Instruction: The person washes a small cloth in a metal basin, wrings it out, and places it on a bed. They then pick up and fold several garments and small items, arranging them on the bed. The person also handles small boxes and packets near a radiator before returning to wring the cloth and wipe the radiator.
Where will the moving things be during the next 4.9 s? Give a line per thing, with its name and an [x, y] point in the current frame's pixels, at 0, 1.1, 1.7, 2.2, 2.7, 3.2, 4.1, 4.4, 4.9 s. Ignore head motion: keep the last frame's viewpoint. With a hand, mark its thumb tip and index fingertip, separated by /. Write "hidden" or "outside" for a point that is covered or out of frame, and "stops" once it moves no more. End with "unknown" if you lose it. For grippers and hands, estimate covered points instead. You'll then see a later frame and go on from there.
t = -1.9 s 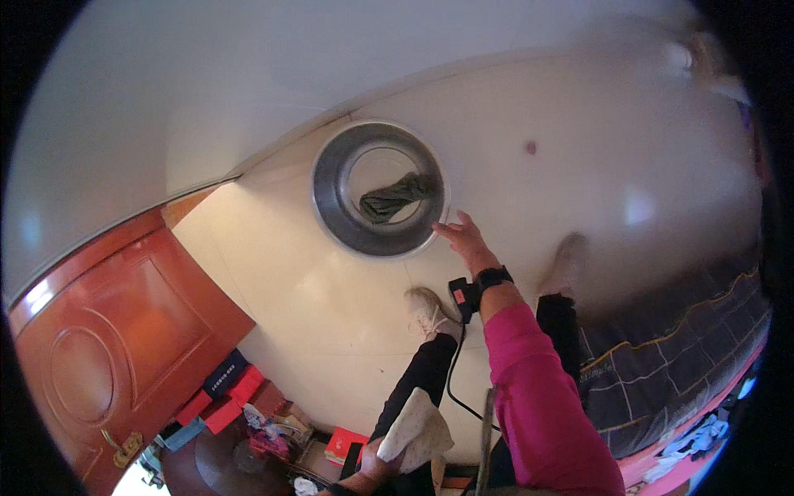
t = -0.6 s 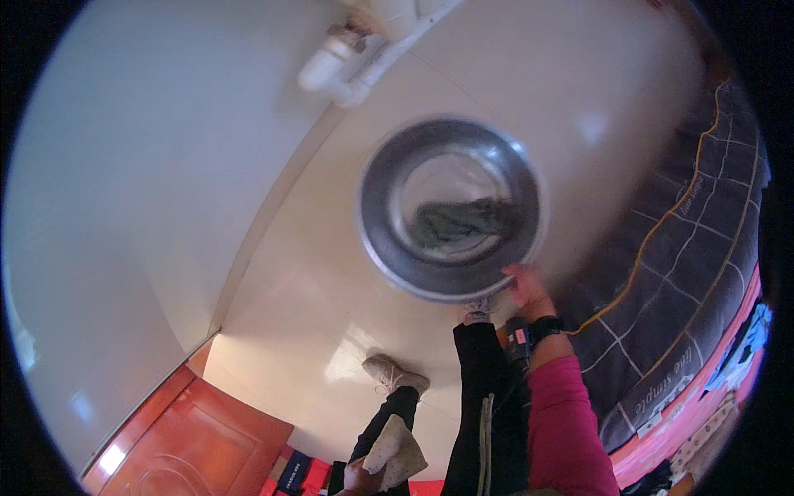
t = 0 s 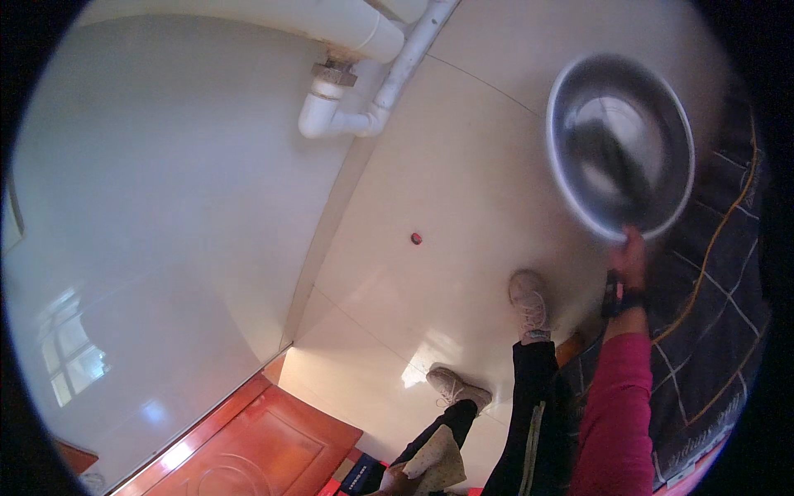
dark green cloth: [612, 165] [612, 165] [612, 165] [612, 165] [612, 165] [612, 165] [606, 167] [608, 189] [625, 177]
folded cream dotted cloth: [437, 459] [440, 392] [541, 311] [619, 147] hidden hidden hidden hidden hidden
left hand: [424, 472]/[415, 461] [423, 422]/[419, 394] [549, 332]/[548, 264] [615, 324]/[668, 315] outside [587, 143]/[592, 125] [562, 163]/[559, 157] [612, 145]/[623, 160] [581, 157]/[580, 140]
right hand: [620, 230]/[620, 225] [537, 371]/[544, 314] [620, 351]/[629, 288] [654, 170]/[661, 132] unknown

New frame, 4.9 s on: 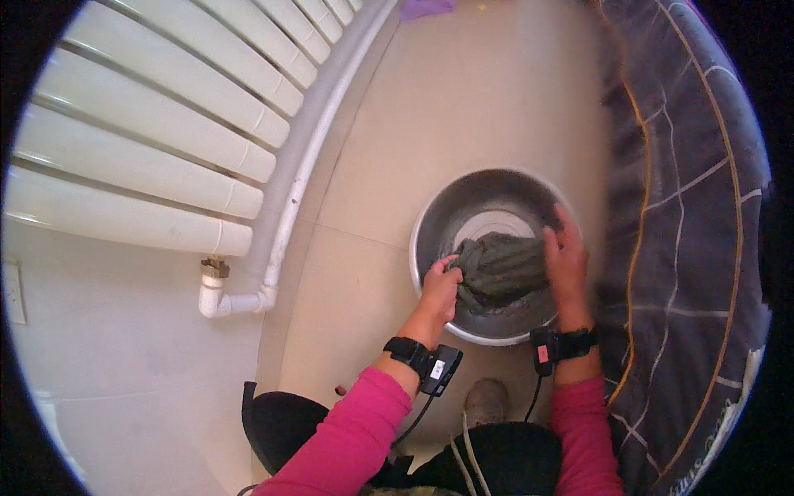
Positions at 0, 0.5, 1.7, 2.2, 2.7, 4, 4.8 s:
dark green cloth: [500, 270] [477, 285] [469, 276] [488, 273] [471, 263] [469, 254] [484, 256]
left hand: [458, 274]/[457, 257] [459, 257]/[481, 265] [459, 253]/[483, 263] [471, 269]/[468, 262] [463, 250]/[468, 248] [457, 263]/[461, 232] [462, 273]/[452, 244]
right hand: [547, 229]/[558, 204] [480, 265]/[493, 233] [463, 284]/[478, 253] [518, 249]/[532, 221] [461, 271]/[478, 238] [484, 244]/[481, 223] [509, 263]/[520, 245]

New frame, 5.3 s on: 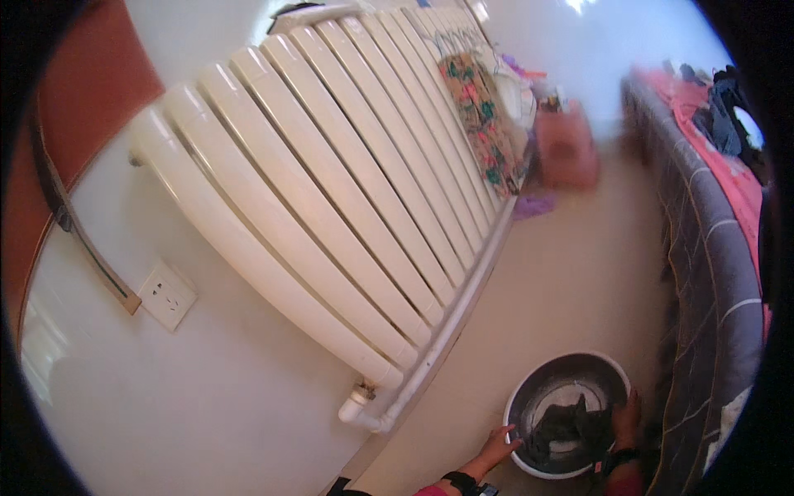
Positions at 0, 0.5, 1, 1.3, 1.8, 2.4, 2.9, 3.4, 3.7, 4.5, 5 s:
round metal basin: [569, 414] [549, 418] [540, 395] stops
beige floral garment: [479, 122] [479, 122] [479, 122] [479, 122] [479, 122] [479, 122] [477, 117] [491, 18] [508, 132] [499, 83] [497, 23]
white cat-print towel: [516, 97] [516, 97] [516, 97] [516, 97] [516, 97] [516, 97] [516, 97] [516, 97] [516, 97] [505, 34] [439, 21]
left hand: [521, 440]/[512, 426] [498, 418]/[500, 420] [491, 431]/[489, 427] [463, 454]/[460, 450] [403, 417]/[407, 413] [332, 402]/[338, 416] [442, 381]/[431, 406] [504, 35]/[443, 58] [495, 68]/[485, 81] [490, 29]/[472, 51] outside/[448, 1]
right hand: [620, 405]/[637, 386] [603, 417]/[617, 401] [546, 384]/[545, 372] [507, 440]/[515, 413] [567, 257]/[574, 249] [477, 91]/[486, 82] [471, 82]/[477, 86] outside [481, 43]/[482, 49] [510, 18]/[509, 20] outside

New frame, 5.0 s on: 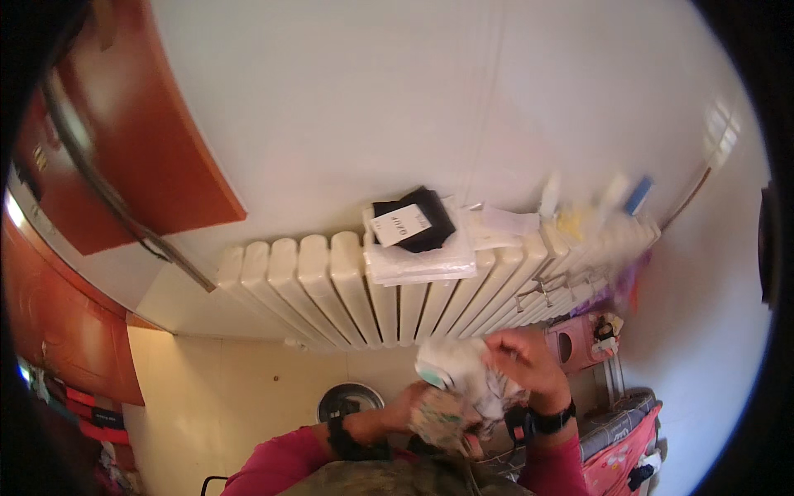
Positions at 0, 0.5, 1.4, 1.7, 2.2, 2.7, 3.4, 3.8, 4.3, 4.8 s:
beige floral garment: [444, 422] [319, 413] [299, 403] [291, 395] [293, 392] [301, 385] [335, 396] [339, 420] [340, 480] outside
white cat-print towel: [464, 370] [310, 371] [284, 361] [280, 355] [287, 351] [329, 366] [385, 410] [378, 468] outside outside
black labelled socks with white packet: [416, 234] [427, 230] [412, 233] [408, 231] [430, 227] [492, 488] outside outside stops
left hand: [448, 418]/[459, 393] [313, 421]/[315, 405] [290, 406]/[287, 393] [287, 401]/[283, 387] [289, 400]/[282, 383] [291, 398]/[298, 380] [346, 413]/[357, 406] [336, 448]/[355, 445] outside outside
right hand: [485, 356]/[489, 346] [437, 209]/[467, 197] [423, 223]/[449, 212] [428, 224]/[450, 210] [463, 235]/[474, 221] outside outside outside outside outside

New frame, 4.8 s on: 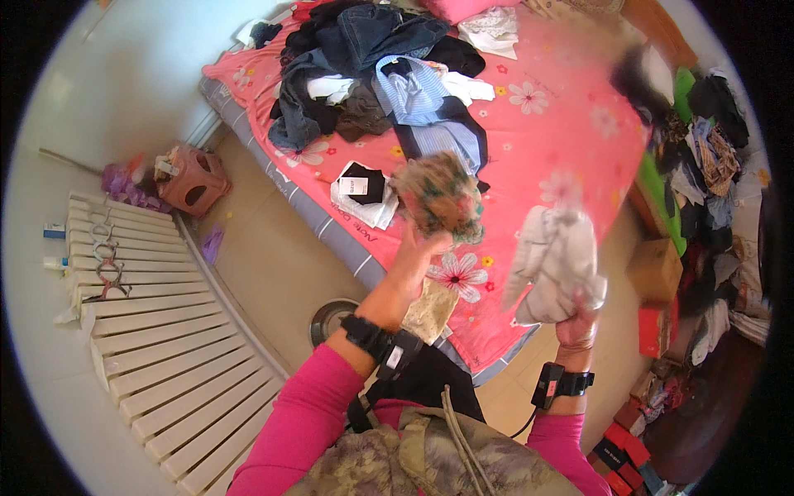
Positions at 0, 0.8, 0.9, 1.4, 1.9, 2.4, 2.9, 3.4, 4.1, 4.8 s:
white cat-print towel: [556, 263] [442, 248] [464, 235] [451, 381] [500, 287] [483, 293] [470, 294] [464, 289] [448, 288] [417, 309]
left hand: [445, 231]/[441, 218] [342, 268]/[338, 242] [341, 269]/[326, 237] [425, 392]/[437, 355] [427, 283]/[419, 264] [418, 351]/[429, 343] [418, 288]/[415, 279] [423, 280]/[406, 266] [433, 286]/[408, 265] [407, 328]/[396, 318]
right hand: [575, 290]/[578, 268] [541, 231]/[542, 208] [531, 251]/[529, 224] [487, 391]/[463, 382] [587, 273]/[590, 263] [549, 342]/[542, 337] [526, 305]/[530, 302] [511, 311]/[524, 308] [448, 317]/[454, 295] [441, 305]/[439, 285]

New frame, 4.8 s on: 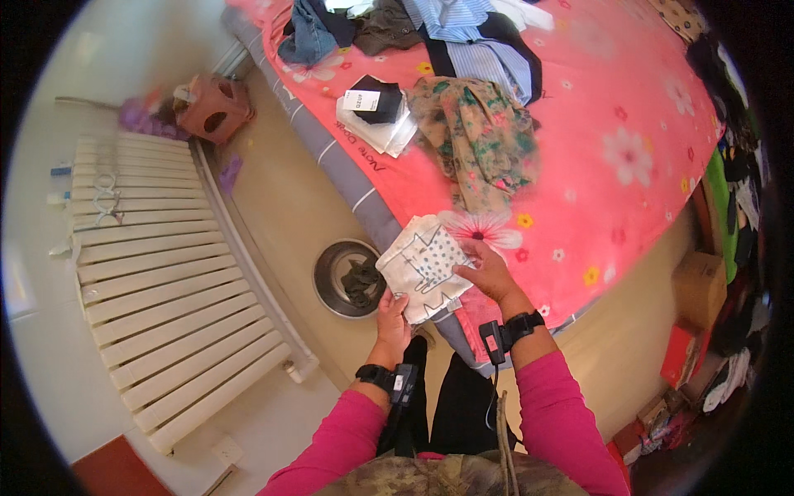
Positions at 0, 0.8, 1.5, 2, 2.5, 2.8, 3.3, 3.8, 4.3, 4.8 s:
beige floral garment: [476, 139] [476, 139] [700, 230] hidden hidden hidden [719, 292] [691, 279] [725, 414] hidden
white cat-print towel: [427, 267] [464, 275] stops
left hand: [408, 290]/[400, 274] [436, 286]/[417, 279] [582, 290]/[535, 152] unknown
right hand: [457, 268]/[460, 241] [495, 234]/[509, 203] [736, 143]/[699, 121] unknown

